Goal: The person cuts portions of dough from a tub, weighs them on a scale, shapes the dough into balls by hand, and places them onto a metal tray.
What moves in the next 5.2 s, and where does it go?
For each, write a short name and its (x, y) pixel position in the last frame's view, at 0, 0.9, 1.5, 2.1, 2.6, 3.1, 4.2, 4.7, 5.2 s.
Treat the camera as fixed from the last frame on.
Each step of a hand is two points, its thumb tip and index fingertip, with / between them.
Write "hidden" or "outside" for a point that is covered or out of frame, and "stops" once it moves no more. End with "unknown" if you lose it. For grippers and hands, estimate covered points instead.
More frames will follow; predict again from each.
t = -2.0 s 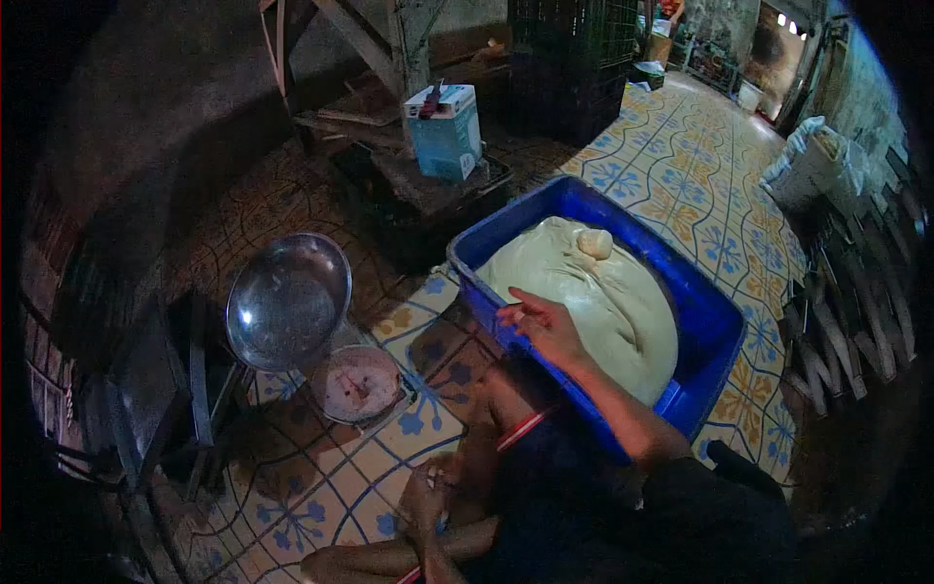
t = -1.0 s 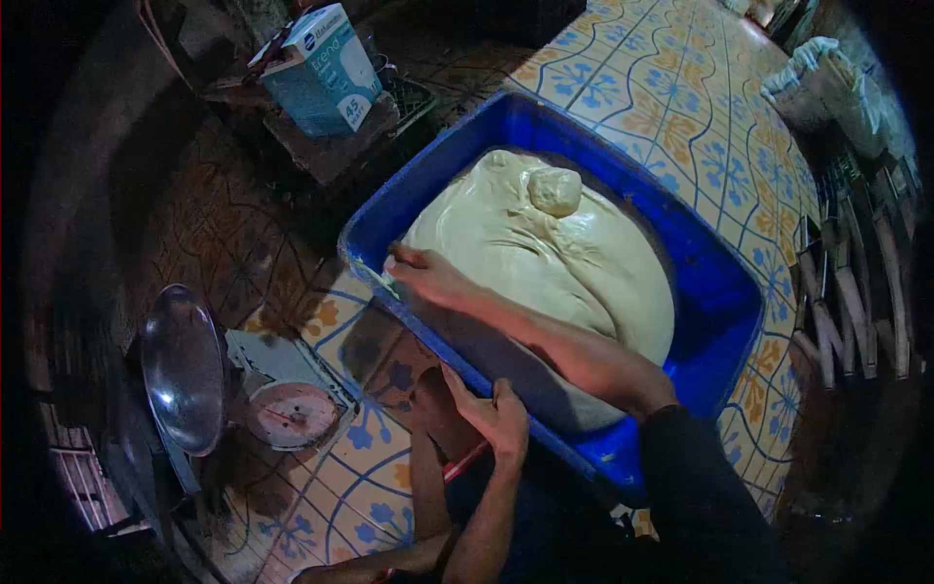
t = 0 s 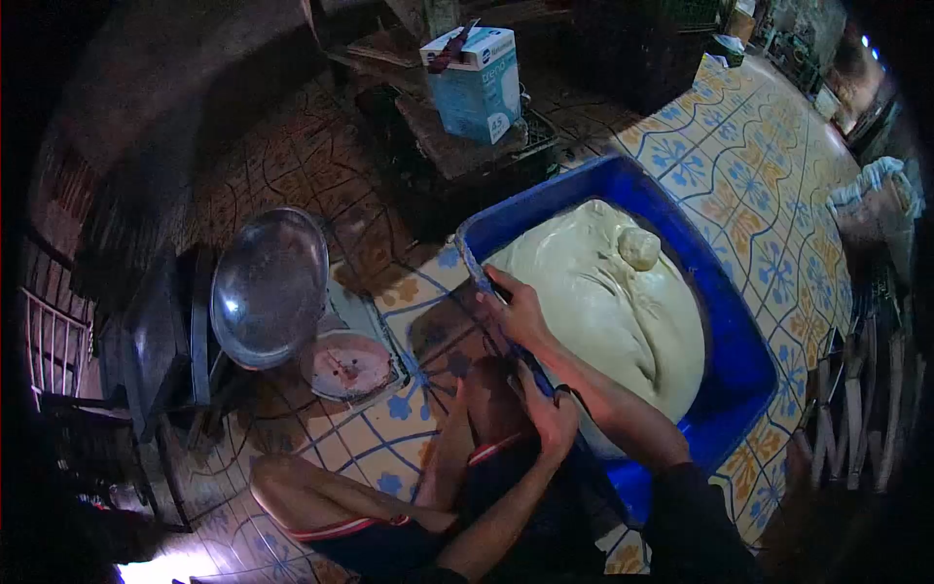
blue plastic tub: (619, 328) (604, 344) (594, 332) (566, 354) stops
round steel bowl: (270, 289) (270, 289) (270, 289) (270, 289) (241, 295) (263, 349) (242, 283) (260, 296) (260, 296)
left hand: (559, 387)/(521, 357) (557, 389)/(521, 359) (564, 385)/(521, 360) (221, 362)/(219, 353) (214, 371)/(198, 344) (233, 432)/(193, 396) (208, 350)/(197, 328) (246, 435)/(230, 402) (271, 509)/(244, 433)
right hand: (482, 291)/(489, 266) (483, 299)/(486, 272) (481, 294)/(485, 272) (282, 351)/(280, 328) (229, 335)/(209, 307) (234, 384)/(198, 355) (210, 357)/(244, 360) (258, 449)/(252, 412) (254, 473)/(247, 390)

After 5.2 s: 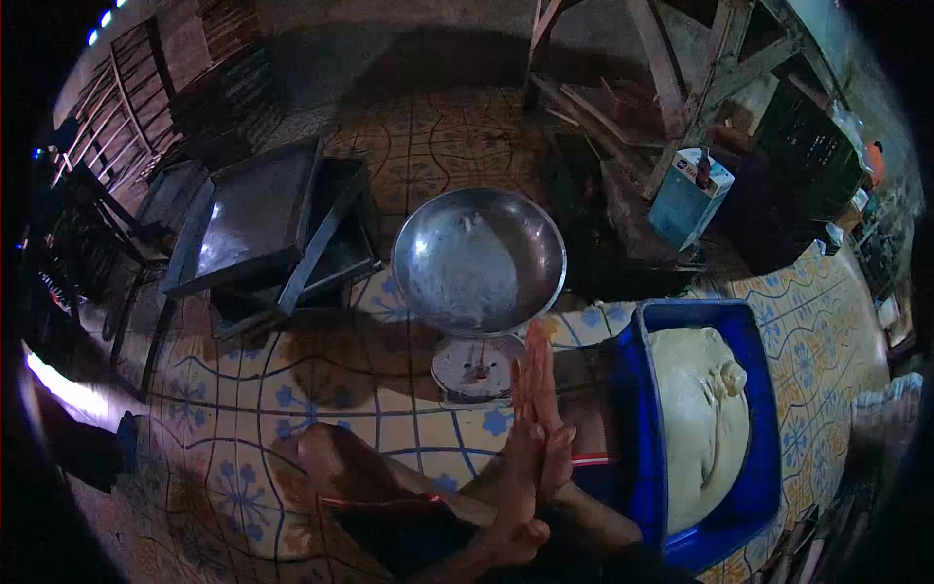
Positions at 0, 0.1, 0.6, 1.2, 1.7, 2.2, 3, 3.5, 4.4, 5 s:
square metal tray: (248, 218) (248, 218) (248, 218) (277, 263) (242, 420) (265, 456) (283, 408) stops
long knife with dark handle: (703, 169) (703, 169) (703, 169) (703, 169) (703, 169) (703, 169) (703, 169) (704, 170) (592, 398) (604, 442)
left hand: (537, 487)/(516, 395) (479, 443)/(453, 349) (271, 397)/(277, 389) (242, 340)/(252, 341) (239, 538)/(246, 537) (287, 549)/(292, 545) (594, 371)/(570, 316) (628, 378)/(624, 385) (590, 439)/(593, 447) (585, 483)/(590, 489)
right hand: (536, 443)/(522, 352) (481, 488)/(483, 389) (273, 295)/(282, 276) (274, 369)/(276, 339) (276, 461)/(294, 418) (296, 493)/(296, 471) (577, 469)/(550, 410) (705, 173)/(694, 171) (671, 341)/(676, 331) (650, 433)/(658, 397)

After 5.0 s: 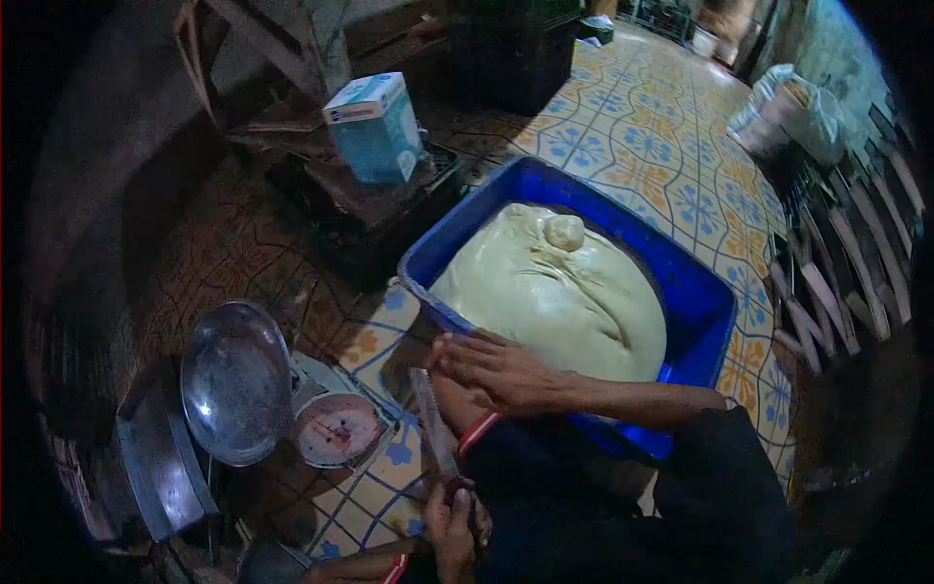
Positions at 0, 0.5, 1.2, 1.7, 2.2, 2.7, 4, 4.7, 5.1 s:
long knife with dark handle: (439, 438) (506, 389) (669, 285) (575, 307) (672, 259) (608, 280) (489, 335) (564, 299) (539, 314)
large dough portion: hidden hidden hidden hidden hidden (582, 322) (233, 380) stops
left hand: (457, 483)/(471, 481) (519, 442)/(529, 454) (633, 389)/(624, 354) (523, 248)/(565, 233) (600, 273)/(592, 211) (573, 340)/(575, 308) (210, 358)/(167, 340) (567, 349)/(564, 340) (568, 337)/(561, 321)
right hand: (468, 402)/(442, 365) (518, 376)/(508, 390) (674, 297)/(653, 302) (606, 356)/(594, 323) (675, 299)/(673, 286) (624, 321)/(618, 293) (530, 348)/(524, 330) (589, 327)/(585, 306) (579, 348)/(575, 330)

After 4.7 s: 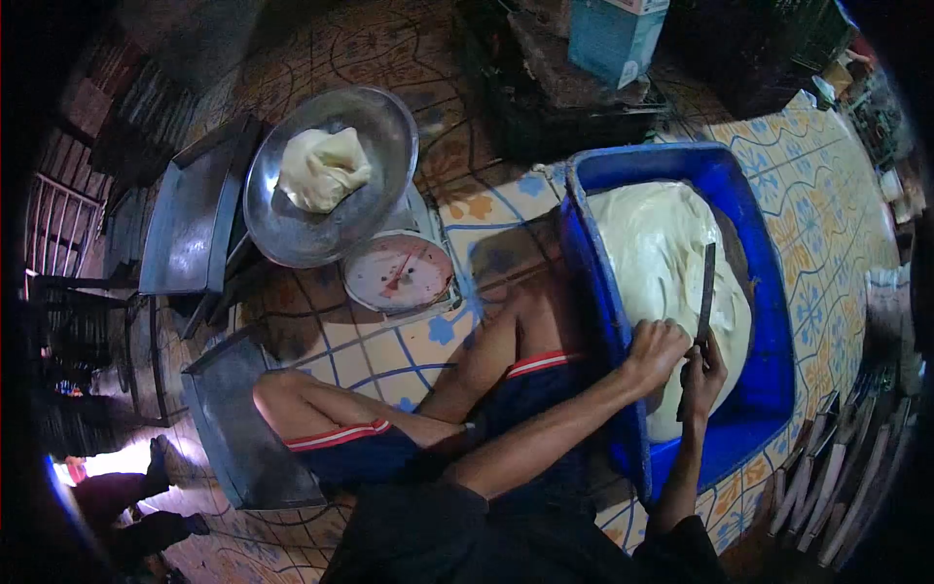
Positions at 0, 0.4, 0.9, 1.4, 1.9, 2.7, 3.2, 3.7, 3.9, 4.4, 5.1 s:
long knife with dark handle: (705, 307) (685, 305) (664, 305) (634, 304) (634, 304) (634, 304) (634, 304) (634, 304) (669, 290) (668, 277) (668, 278)
large dough portion: (324, 168) (324, 168) (324, 168) (324, 168) (303, 185) (438, 406) (441, 409) (313, 243) (329, 170) (359, 171) (359, 171)
left hand: (666, 348)/(668, 338) (680, 340)/(685, 323) (707, 348)/(698, 267) (248, 192)/(220, 184) (276, 215)/(265, 205) (403, 410)/(406, 385) (399, 411)/(416, 380) (288, 168)/(259, 176) (319, 79)/(300, 100) (331, 94)/(316, 87) (321, 110)/(311, 101)
right hand: (696, 344)/(704, 323) (682, 358)/(686, 338) (694, 349)/(702, 322) (500, 267)/(487, 233) (289, 171)/(290, 160) (440, 378)/(440, 371) (436, 390)/(449, 378) (644, 293)/(654, 270) (683, 325)/(689, 314) (675, 334)/(686, 321) (671, 329)/(683, 305)

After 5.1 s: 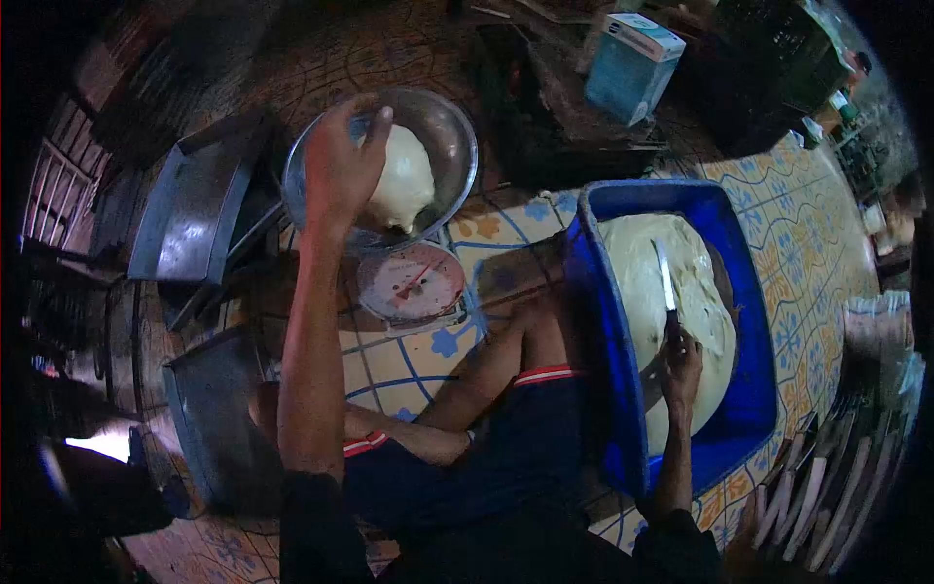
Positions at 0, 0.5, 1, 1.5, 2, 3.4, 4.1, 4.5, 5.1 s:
long knife with dark handle: (668, 299) (783, 353) (731, 339) (700, 328) (659, 313) (703, 326) (407, 146) (343, 141) (702, 297)
small dough chunk: hidden hidden hidden (742, 308) (394, 139) (429, 168) stops
left hand: (385, 109)/(370, 98) (686, 333)/(686, 308) (669, 331)/(671, 312) (754, 314)/(754, 292) (378, 146)/(375, 118) (685, 359)/(687, 337) (403, 117)/(396, 115) (493, 55)/(482, 59) (656, 395)/(660, 367)
right hand: (666, 347)/(677, 325) (743, 382)/(740, 371) (709, 376)/(716, 356) (658, 406)/(650, 379) (657, 346)/(657, 324) (691, 359)/(700, 336) (426, 193)/(426, 155) (359, 185)/(358, 155) (684, 353)/(699, 319)

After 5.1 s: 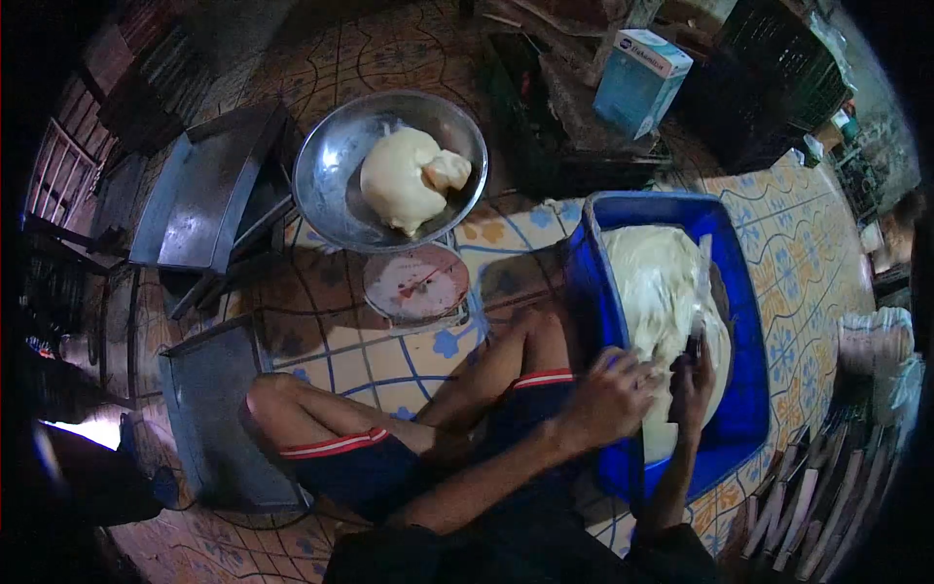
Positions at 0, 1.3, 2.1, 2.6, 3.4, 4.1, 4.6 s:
long knife with dark handle: (700, 304) (698, 298) (386, 204) (639, 247) (682, 325) (678, 332) (678, 332)
tiny dough scrap: hidden hidden (371, 134) (285, 311) (516, 381) (568, 366) hidden
left hand: (655, 396)/(659, 370) (448, 314)/(451, 301) (371, 124)/(370, 123) (275, 298)/(286, 290) (524, 378)/(529, 363) (555, 360)/(556, 340) (295, 245)/(297, 239)
right hand: (681, 359)/(696, 326) (684, 338)/(691, 314) (426, 248)/(413, 215) (644, 305)/(646, 271) (662, 363)/(675, 340) (600, 370)/(603, 345) (596, 251)/(604, 219)

